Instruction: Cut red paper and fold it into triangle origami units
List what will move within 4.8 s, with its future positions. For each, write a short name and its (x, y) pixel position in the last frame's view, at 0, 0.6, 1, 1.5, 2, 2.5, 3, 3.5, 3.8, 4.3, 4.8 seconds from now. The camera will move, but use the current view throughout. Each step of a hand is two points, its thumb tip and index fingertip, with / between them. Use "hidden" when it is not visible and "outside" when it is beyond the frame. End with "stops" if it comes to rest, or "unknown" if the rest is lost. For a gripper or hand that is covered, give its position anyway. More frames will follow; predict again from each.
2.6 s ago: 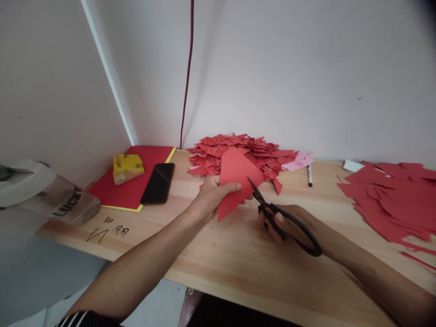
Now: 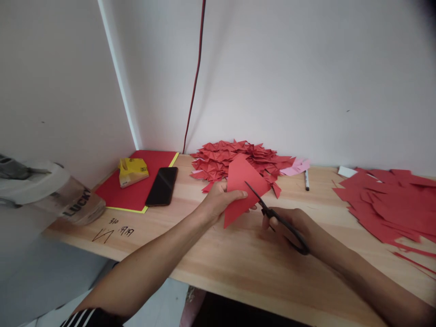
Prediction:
red paper piece: (243, 184) (245, 187) (245, 187) (247, 187) (246, 188) (246, 189) (250, 192) stops
left hand: (250, 194)/(252, 198) (253, 198)/(254, 201) (255, 197)/(255, 199) (255, 198)/(255, 200) (254, 198)/(255, 201) (253, 199)/(255, 201) (258, 203)/(257, 205) stops

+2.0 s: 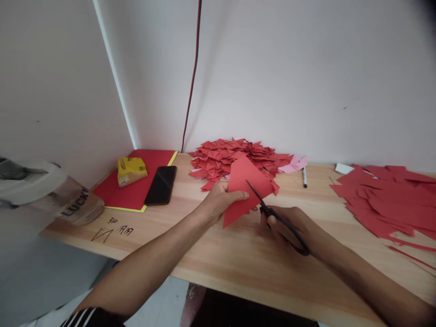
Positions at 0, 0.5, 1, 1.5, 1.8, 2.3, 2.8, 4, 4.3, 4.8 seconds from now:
red paper piece: (245, 185) (245, 186) (248, 190) (249, 190) (249, 191) (249, 190) (251, 191) (254, 204) stops
left hand: (253, 196)/(254, 199) (252, 196)/(254, 198) (256, 200)/(256, 202) (259, 202)/(259, 205) (258, 202)/(259, 204) (256, 202)/(258, 203) (258, 201)/(259, 203) (254, 194)/(250, 201) stops
right hand: (265, 218)/(264, 231) (264, 218)/(268, 230) (273, 220)/(268, 234) (270, 220)/(268, 231) (270, 221)/(271, 234) (267, 219)/(270, 230) (265, 220)/(271, 232) (266, 223)/(278, 238) (264, 223)/(285, 237) (264, 224)/(283, 237)

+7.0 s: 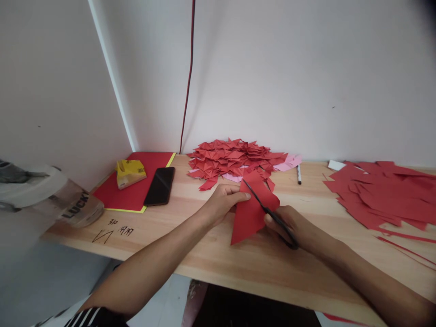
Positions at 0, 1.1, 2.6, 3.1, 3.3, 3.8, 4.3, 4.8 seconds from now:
black scissors: (271, 215) (271, 213) (257, 198) (298, 202) (320, 204) (403, 212) stops
red paper piece: (251, 208) (251, 213) (207, 177) (232, 193) (235, 196) (237, 196) (243, 200) (241, 196)
red paper offcut: hidden (268, 196) (243, 203) (377, 177) hidden hidden hidden hidden
left hand: (255, 197)/(252, 201) (256, 199)/(253, 204) (204, 160)/(203, 161) (232, 176)/(227, 182) (236, 179)/(231, 185) (236, 178)/(235, 183) (245, 191)/(242, 195) (242, 186)/(238, 191)
right hand: (260, 216)/(283, 235) (257, 215)/(284, 240) (261, 203)/(265, 207) unknown

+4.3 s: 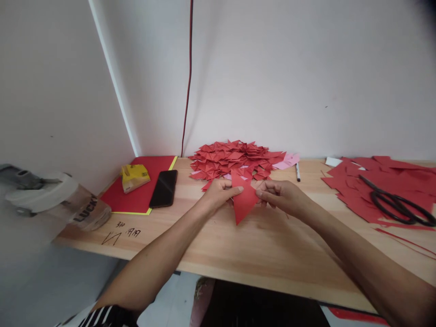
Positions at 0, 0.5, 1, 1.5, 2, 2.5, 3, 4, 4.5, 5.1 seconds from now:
red paper piece: (244, 198) (243, 194) (245, 186) (249, 182) (248, 179) (250, 178) (249, 179) (248, 180) (258, 191) (262, 193)
left hand: (246, 189)/(243, 194) (242, 185)/(239, 190) (250, 190)/(248, 194) (258, 197)/(249, 180) (252, 191)/(243, 191) (247, 187)/(244, 191) (250, 187)/(244, 193) (246, 188)/(243, 195) (251, 198)/(247, 203) (254, 197)/(250, 201)
right hand: (255, 193)/(261, 201) (263, 194)/(247, 188) (258, 188)/(259, 196) (263, 183)/(268, 192) (259, 183)/(262, 194) (259, 182)/(261, 194) (258, 183)/(265, 195) (257, 185)/(261, 195) (258, 184)/(260, 189) (262, 180)/(267, 188)

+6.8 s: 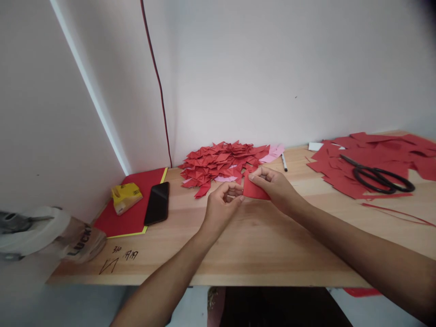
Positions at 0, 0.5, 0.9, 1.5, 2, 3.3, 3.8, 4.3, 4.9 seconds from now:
red paper piece: (253, 188) (253, 188) (253, 188) (253, 188) (252, 189) (249, 191) (247, 192) (242, 185) (236, 183)
left hand: (244, 198)/(243, 190) (247, 199)/(243, 193) (245, 198)/(247, 195) (245, 197)/(243, 192) (245, 200)/(243, 197) (243, 199)/(236, 198) (247, 196)/(244, 205) (239, 192)/(240, 200) (234, 188)/(233, 195)
right hand: (249, 175)/(256, 181) (250, 176)/(256, 182) (248, 177)/(255, 183) (250, 176)/(255, 182) (249, 177)/(255, 183) (247, 180)/(253, 184) (244, 183)/(249, 185) (239, 195)/(246, 201) (240, 194)/(246, 197)

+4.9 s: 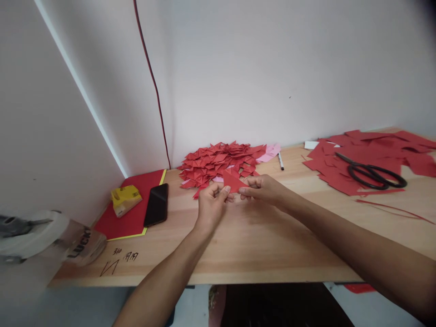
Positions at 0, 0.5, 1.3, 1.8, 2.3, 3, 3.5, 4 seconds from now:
red paper piece: (233, 183) (231, 183) (239, 188) (239, 187) (235, 183) (248, 199) (250, 200) (238, 201)
left hand: (231, 187)/(230, 194) (230, 187)/(226, 194) (237, 192)/(233, 201) (236, 189)/(232, 196) (236, 189)/(235, 195) (249, 203)/(242, 216) (247, 199)/(242, 212) (236, 195)/(238, 202)
right hand: (237, 194)/(243, 197) (243, 181)/(246, 189) (245, 182)/(249, 188) (268, 151)/(265, 152) (239, 190)/(252, 201) (238, 199)/(244, 197) (240, 190)/(249, 191) (239, 192)/(245, 197)

